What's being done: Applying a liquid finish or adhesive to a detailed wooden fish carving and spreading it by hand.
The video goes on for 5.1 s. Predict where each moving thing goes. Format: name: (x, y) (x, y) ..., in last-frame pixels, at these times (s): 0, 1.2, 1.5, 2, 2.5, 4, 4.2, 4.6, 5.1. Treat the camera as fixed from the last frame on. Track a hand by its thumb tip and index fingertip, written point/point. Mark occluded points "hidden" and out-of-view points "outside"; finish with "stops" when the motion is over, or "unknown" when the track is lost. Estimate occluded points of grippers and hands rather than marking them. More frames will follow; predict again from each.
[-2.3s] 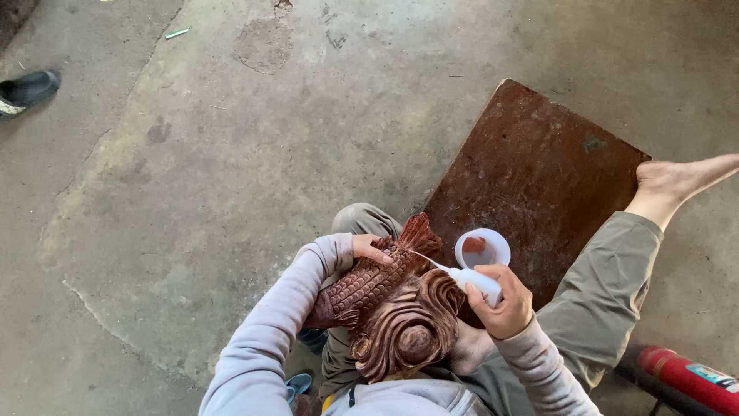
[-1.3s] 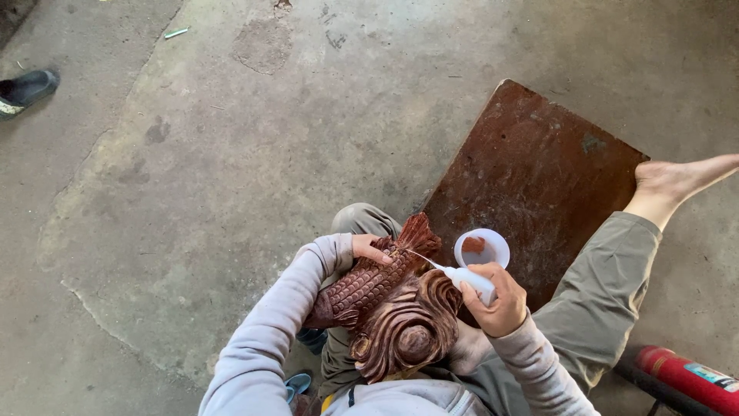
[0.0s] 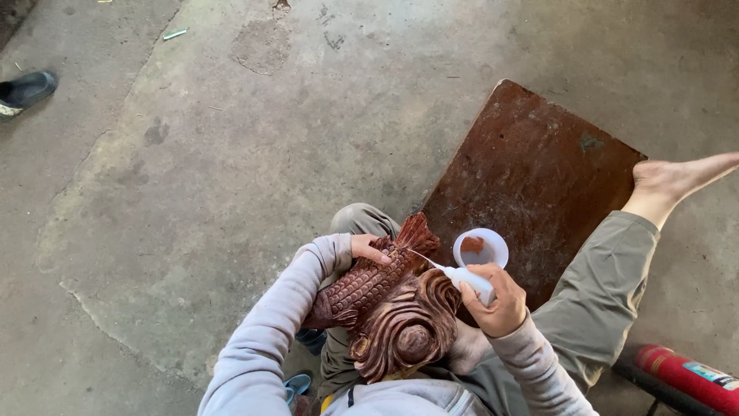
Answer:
white glue bottle with thin nozzle: (472, 284) (472, 284) (473, 284) (542, 249) stops
right hand: (458, 284)/(467, 267) (460, 284)/(469, 269) (458, 284)/(468, 266) (532, 252)/(549, 241) (526, 250)/(551, 250) (465, 241)/(469, 245) (475, 237)/(476, 235) (417, 249)/(414, 248) (416, 250)/(412, 248)

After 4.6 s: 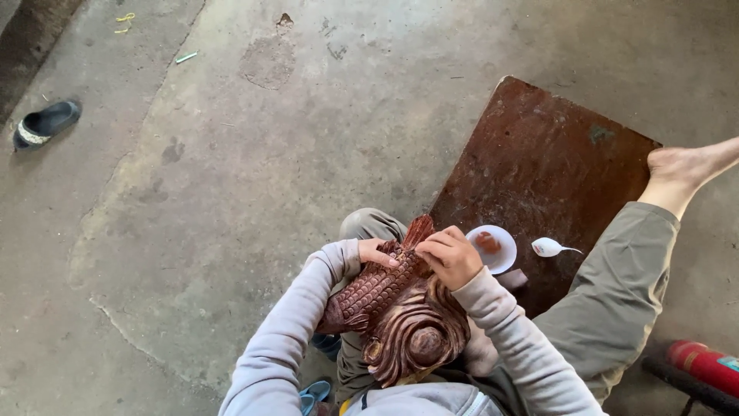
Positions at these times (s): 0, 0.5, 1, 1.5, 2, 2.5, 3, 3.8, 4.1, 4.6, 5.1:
white glue bottle with thin nozzle: (547, 246) (547, 246) (547, 246) (547, 246) (547, 246) (547, 246) (547, 246) (545, 246) (552, 254) (482, 297) (477, 294)
right hand: (418, 251)/(416, 250) (417, 252)/(413, 250) (431, 254)/(410, 243) (434, 253)/(411, 248) (452, 245)/(433, 233) (436, 256)/(424, 243) (486, 257)/(479, 249) (533, 243)/(554, 235) (532, 242)/(553, 244) (472, 305)/(481, 279) (466, 302)/(480, 279)

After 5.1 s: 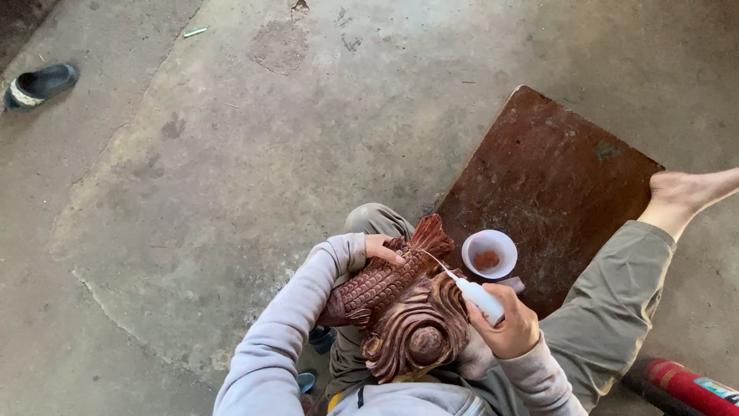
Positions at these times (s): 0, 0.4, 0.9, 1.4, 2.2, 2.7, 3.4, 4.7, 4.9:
white glue bottle with thin nozzle: (482, 300) (481, 300) (479, 298) (478, 298) (479, 298) (482, 297) (558, 265) (541, 269) (541, 269)
right hand: (470, 307)/(487, 286) (471, 305)/(487, 283) (468, 304)/(483, 283) (467, 303)/(481, 282) (468, 303)/(484, 283) (471, 301)/(487, 283) (545, 263)/(563, 261) (491, 266)/(501, 261) (492, 266)/(505, 259)

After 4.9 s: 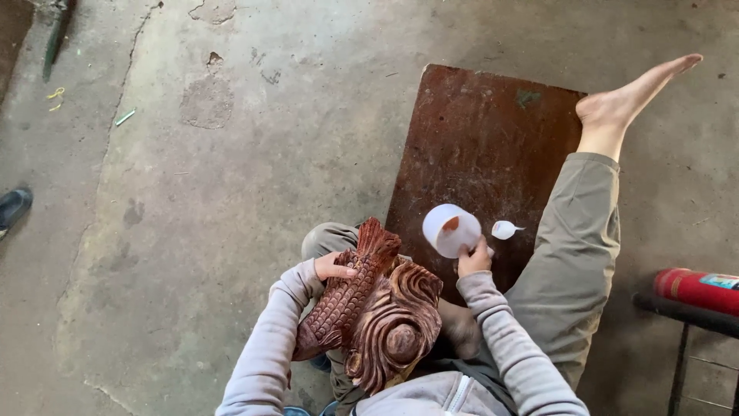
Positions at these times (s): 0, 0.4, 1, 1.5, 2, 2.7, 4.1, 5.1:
white plastic cup of brown powder: (451, 231) (439, 238) (439, 228) (446, 226) (429, 229) stops
right hand: (461, 242)/(473, 231) (457, 244)/(461, 216) (466, 204)/(472, 187) (507, 153)/(526, 131) (410, 238)/(410, 236) (378, 249)/(377, 245) (393, 238)/(389, 225) (384, 255)/(383, 223)

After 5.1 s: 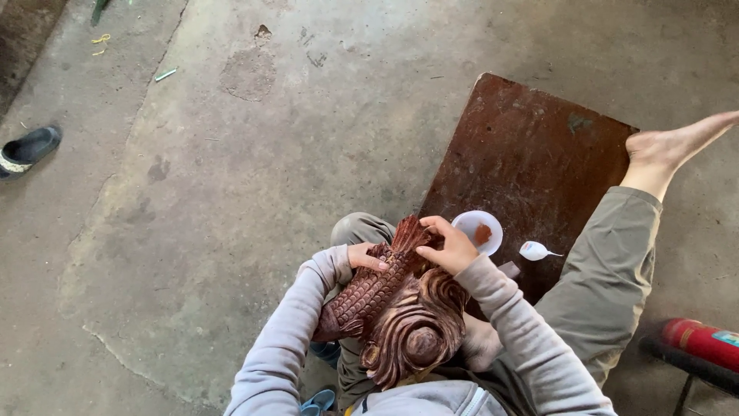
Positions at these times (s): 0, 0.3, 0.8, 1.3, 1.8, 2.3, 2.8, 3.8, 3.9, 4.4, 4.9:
white glue bottle with thin nozzle: (533, 251) (533, 251) (533, 251) (533, 251) (533, 251) (533, 251) (530, 245) (484, 285) (479, 287) (471, 285) (472, 285)
right hand: (417, 253)/(419, 221) (429, 236)/(419, 228) (417, 243)/(417, 226) (415, 249)/(416, 226) (409, 250)/(417, 226) (480, 261)/(476, 257) (513, 249)/(554, 242) (471, 290)/(484, 269) (466, 291)/(477, 270) (460, 289)/(471, 269) (458, 289)/(470, 268)

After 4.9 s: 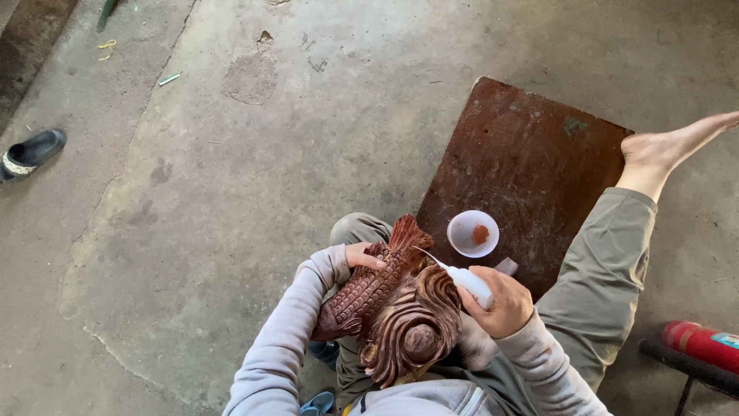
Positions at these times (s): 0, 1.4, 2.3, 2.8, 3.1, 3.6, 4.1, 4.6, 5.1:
white glue bottle with thin nozzle: (471, 285) (470, 285) (474, 282) (533, 247) (536, 249) (535, 255) (532, 250) stops
right hand: (457, 290)/(469, 269) (456, 288)/(468, 269) (461, 285)/(473, 268) (518, 251)/(538, 245) (526, 248)/(545, 244) (521, 253)/(542, 250) (521, 269)/(543, 266) (479, 255)/(478, 256) (471, 263)/(480, 257)

